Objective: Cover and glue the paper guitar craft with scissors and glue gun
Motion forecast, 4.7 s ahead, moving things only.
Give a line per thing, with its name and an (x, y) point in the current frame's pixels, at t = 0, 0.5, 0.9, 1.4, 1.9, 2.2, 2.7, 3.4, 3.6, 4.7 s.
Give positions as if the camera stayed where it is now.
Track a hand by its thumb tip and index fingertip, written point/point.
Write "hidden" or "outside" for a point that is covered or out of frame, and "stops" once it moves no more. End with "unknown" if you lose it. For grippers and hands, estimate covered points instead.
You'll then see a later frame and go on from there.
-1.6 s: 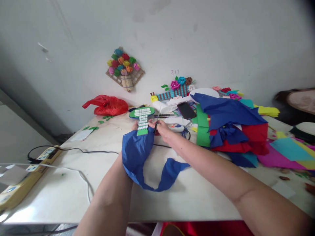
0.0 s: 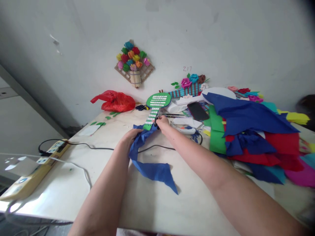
green paper guitar: (156, 108) (155, 111) (155, 111) (154, 111) (155, 108) (156, 106) (156, 102) (150, 88) (145, 81) (170, 102)
blue crepe paper sheet: (140, 146) (136, 147) (129, 149) (118, 151) (125, 144) (127, 143) (123, 141) (117, 138) (111, 138) (117, 142)
black-handled scissors: (157, 116) (155, 117) (152, 120) (154, 120) (160, 117) (162, 116) (175, 116) (174, 124) (164, 120) (182, 119)
white glue gun: (186, 130) (186, 130) (186, 130) (186, 130) (186, 130) (186, 130) (178, 131) (173, 130) (162, 125) hidden
left hand: (145, 131)/(147, 132) (143, 134)/(141, 134) unknown
right hand: (153, 121)/(155, 119) (152, 124)/(155, 122) (152, 128)/(154, 124) (154, 125)/(155, 124) (158, 123)/(161, 121) (160, 121)/(163, 118) (175, 123)/(177, 118) (181, 127)/(176, 124) (169, 123)/(165, 120) (183, 126)/(177, 120)

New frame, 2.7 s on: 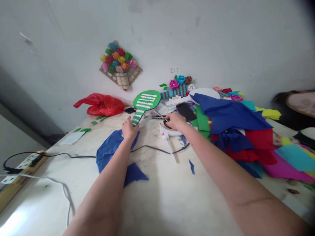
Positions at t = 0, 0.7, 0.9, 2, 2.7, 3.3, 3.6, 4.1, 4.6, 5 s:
green paper guitar: (144, 105) (136, 91) (130, 84) (157, 105) (185, 122) (180, 123) (180, 123) (180, 120) (189, 125) (188, 129)
blue crepe paper sheet: (110, 148) (101, 146) (93, 146) (102, 151) (106, 144) (99, 149) (99, 149) (104, 136) (116, 125) (119, 127)
black-handled scissors: (163, 119) (163, 127) (152, 123) (169, 122) (157, 118) (152, 131) (152, 132) (149, 125) (153, 126) (152, 127)
white glue gun: (167, 133) (163, 133) (151, 128) hidden hidden (128, 126) (128, 126) hidden hidden hidden
left hand: (138, 124)/(130, 116) (128, 118)/(118, 110) (120, 115)/(109, 105) (141, 125)/(135, 113) (147, 130)/(143, 118) (113, 135)/(113, 136) (112, 136)/(112, 138) (111, 135)/(110, 137) (113, 123)/(111, 123) (132, 130)/(137, 136)
right hand: (163, 125)/(165, 120) (169, 129)/(164, 126) (157, 126)/(154, 123) (170, 129)/(164, 123) (156, 127)/(157, 121) (154, 137)/(151, 129) (155, 135)/(151, 130) (153, 126)/(149, 123) (157, 129)/(153, 124) (157, 128)/(153, 125)

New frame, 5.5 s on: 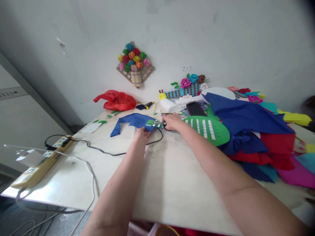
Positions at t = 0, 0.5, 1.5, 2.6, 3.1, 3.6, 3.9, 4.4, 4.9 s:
green paper guitar: (196, 127) (194, 128) (193, 127) (187, 129) stops
black-handled scissors: (162, 124) (163, 123) (159, 119) (169, 117) (167, 117) (166, 116) (164, 117) (160, 117) (158, 116)
left hand: (144, 128)/(144, 125) (146, 124)/(146, 122) (144, 123)/(143, 122) stops
right hand: (165, 126)/(163, 122) (164, 127)/(164, 122) (159, 128)/(160, 119) (166, 122)/(169, 121) (164, 122)/(167, 121) (165, 122)/(170, 121) (160, 122)/(163, 122) (158, 122)/(159, 120) (157, 121)/(159, 121)

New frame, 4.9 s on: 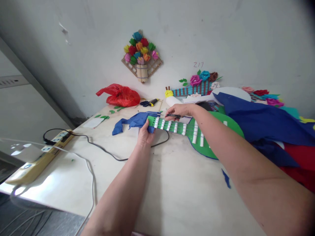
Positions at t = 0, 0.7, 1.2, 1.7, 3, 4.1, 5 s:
black-handled scissors: (166, 115) (166, 115) (165, 114) (164, 114) (161, 113) (159, 113) (156, 112)
right hand: (164, 121)/(166, 121) (166, 121)/(166, 120) (163, 120)/(164, 119) (164, 120)/(164, 119) (161, 119)/(162, 118) (159, 119)/(161, 117) (157, 119)/(162, 116)

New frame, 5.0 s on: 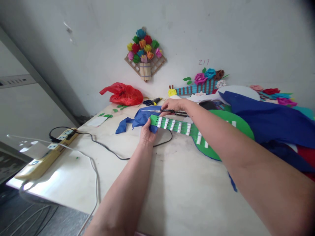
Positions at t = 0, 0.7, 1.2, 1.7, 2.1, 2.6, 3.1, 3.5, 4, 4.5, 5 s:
green paper guitar: (198, 133) (198, 133) (198, 133) (201, 132) (201, 132) (201, 133) (200, 133) (200, 134) (203, 135) (211, 129) (210, 130)
black-handled scissors: (160, 111) (160, 111) (160, 111) (170, 110) (173, 111) (177, 109) (175, 120) (178, 125) (179, 129) (174, 132) (170, 132)
left hand: (151, 118)/(152, 116) (151, 118)/(152, 115) (151, 119)/(151, 115) (150, 119)/(150, 116) (149, 119)/(149, 117) (148, 118)/(148, 116) (148, 120)/(147, 117) (145, 121)/(146, 119) (148, 126)/(145, 118) (146, 124)/(146, 116) (145, 123)/(147, 116)
right hand: (160, 118)/(165, 116) (158, 118)/(162, 115) (159, 118)/(163, 114) (166, 117)/(168, 114) (168, 118)/(171, 116) (173, 116)/(177, 114) (171, 125)/(177, 123) (173, 132)/(180, 129) (174, 137)/(181, 134) (167, 138)/(175, 136) (162, 137)/(172, 137)

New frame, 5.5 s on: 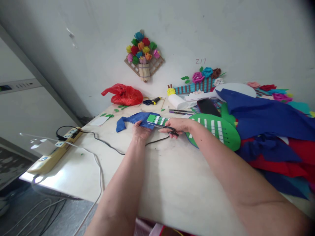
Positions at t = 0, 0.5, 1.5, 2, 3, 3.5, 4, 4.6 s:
black-handled scissors: (166, 128) (165, 128) (165, 128) (163, 126) (161, 126) stops

